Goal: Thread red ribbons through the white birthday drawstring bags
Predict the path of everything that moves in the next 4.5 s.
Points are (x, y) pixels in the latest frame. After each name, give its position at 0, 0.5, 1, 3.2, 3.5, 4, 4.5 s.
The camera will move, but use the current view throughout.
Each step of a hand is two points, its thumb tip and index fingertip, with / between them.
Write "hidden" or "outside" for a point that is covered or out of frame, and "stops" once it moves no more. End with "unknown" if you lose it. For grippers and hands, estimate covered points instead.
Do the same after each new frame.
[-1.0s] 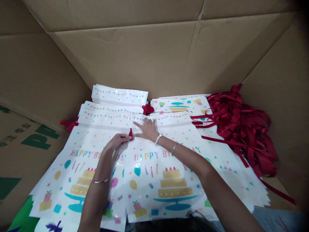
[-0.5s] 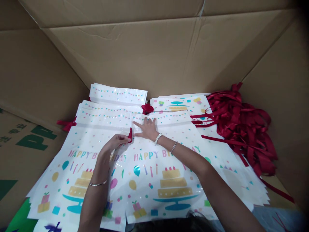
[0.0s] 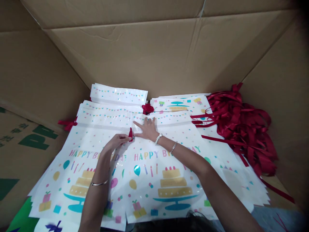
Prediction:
right hand: (134, 136)/(136, 121) (128, 135)/(132, 137) (129, 136)/(132, 137) (199, 119)/(202, 123) (200, 120)/(201, 123) stops

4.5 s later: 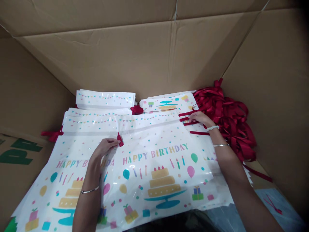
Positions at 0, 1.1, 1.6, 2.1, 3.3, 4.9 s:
white birthday bag with red drawstring: (158, 165) (157, 165) (118, 155) (85, 173) (85, 184) (79, 177)
long red satin ribbon: hidden (201, 130) (201, 130) (201, 130) (201, 130) (203, 145)
right hand: (188, 118)/(190, 121) (182, 129)/(180, 126) (139, 162)/(137, 147) (99, 172)/(101, 155) (117, 182)/(112, 173) (179, 137)/(177, 138)

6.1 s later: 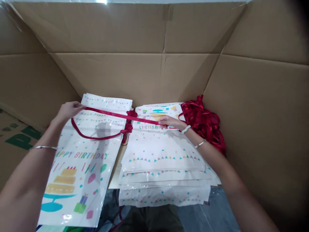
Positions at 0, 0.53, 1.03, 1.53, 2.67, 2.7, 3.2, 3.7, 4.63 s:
long red satin ribbon: (109, 114) (104, 138) (101, 138) (99, 138) (100, 138) (100, 138) (101, 138) (103, 137) (106, 139)
thin metal threading rod: (151, 116) (151, 116) (157, 112) (162, 110) (156, 162) (156, 162) (162, 161) (168, 158) (167, 153)
right hand: (157, 124)/(159, 127) (149, 129)/(149, 131) unknown

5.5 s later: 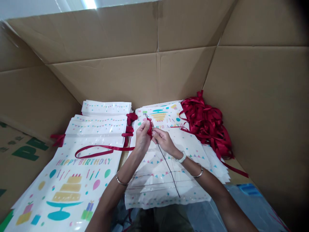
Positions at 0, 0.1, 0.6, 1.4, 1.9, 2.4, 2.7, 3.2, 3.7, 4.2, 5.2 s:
long red satin ribbon: (110, 148) (110, 148) (108, 150) (109, 150) (111, 143) (107, 140) (103, 153) (102, 152) (98, 151) stops
thin metal threading rod: (165, 159) (165, 159) (162, 161) (157, 162) (110, 149) (96, 131) (92, 158) (94, 164) (91, 166) (88, 170) (90, 177)
left hand: (150, 121)/(150, 123) (151, 121)/(150, 125) (148, 123)/(150, 127) (145, 123)/(145, 126) (108, 108)/(108, 104) (100, 96)/(114, 91) (129, 136)/(126, 135) (130, 140)/(128, 145) (128, 141)/(125, 146) (126, 145)/(125, 149) (128, 153)/(128, 156)
right hand: (152, 132)/(149, 135) (152, 132)/(149, 135) (151, 134)/(150, 138) (151, 135)/(145, 134) (165, 150)/(164, 141) (150, 147)/(152, 149) (134, 153)/(140, 151) (139, 150)/(139, 149) (133, 151)/(136, 154) unknown

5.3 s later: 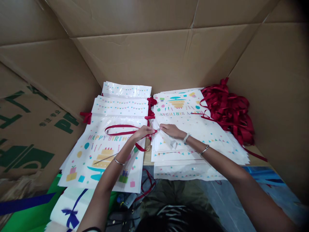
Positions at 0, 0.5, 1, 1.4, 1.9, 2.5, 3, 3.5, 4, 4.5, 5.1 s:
thin metal threading rod: (125, 149) (125, 150) (125, 151) (125, 150) (123, 149) (120, 146) (122, 146) (121, 145) (120, 142) (121, 141) (120, 136)
right hand: (160, 128)/(163, 132) (162, 130)/(163, 133) (160, 129)/(162, 132) (161, 130)/(162, 133) (161, 130)/(162, 133) (161, 130)/(162, 133) (161, 130)/(162, 134) (161, 130)/(162, 134) (162, 131)/(161, 134) (162, 134)/(160, 135) (163, 134)/(164, 134)

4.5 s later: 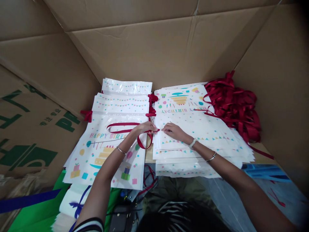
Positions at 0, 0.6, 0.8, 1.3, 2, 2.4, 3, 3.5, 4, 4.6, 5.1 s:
long red satin ribbon: (130, 124) (129, 124) (129, 124) (130, 124) (131, 124) (131, 124) (139, 130) (132, 131) (121, 133) (113, 135) (109, 136)
thin metal threading rod: (122, 139) (121, 134) (120, 135) (127, 137) (127, 130) (135, 132) (137, 131) stops
left hand: (160, 131)/(156, 133) (162, 130)/(158, 132) (161, 132)/(157, 133) (157, 133)/(154, 134) (161, 130)/(156, 128) (162, 129)/(156, 127) (154, 130)/(149, 131) (132, 133)/(127, 135) (123, 131)/(119, 136) (104, 135)/(97, 142) (104, 136)/(97, 142)
right hand: (164, 131)/(161, 132) (165, 131)/(166, 132) (165, 131)/(163, 132) (164, 132)/(163, 133) (162, 131)/(161, 129) (160, 131)/(158, 127) (161, 132)/(157, 126) unknown

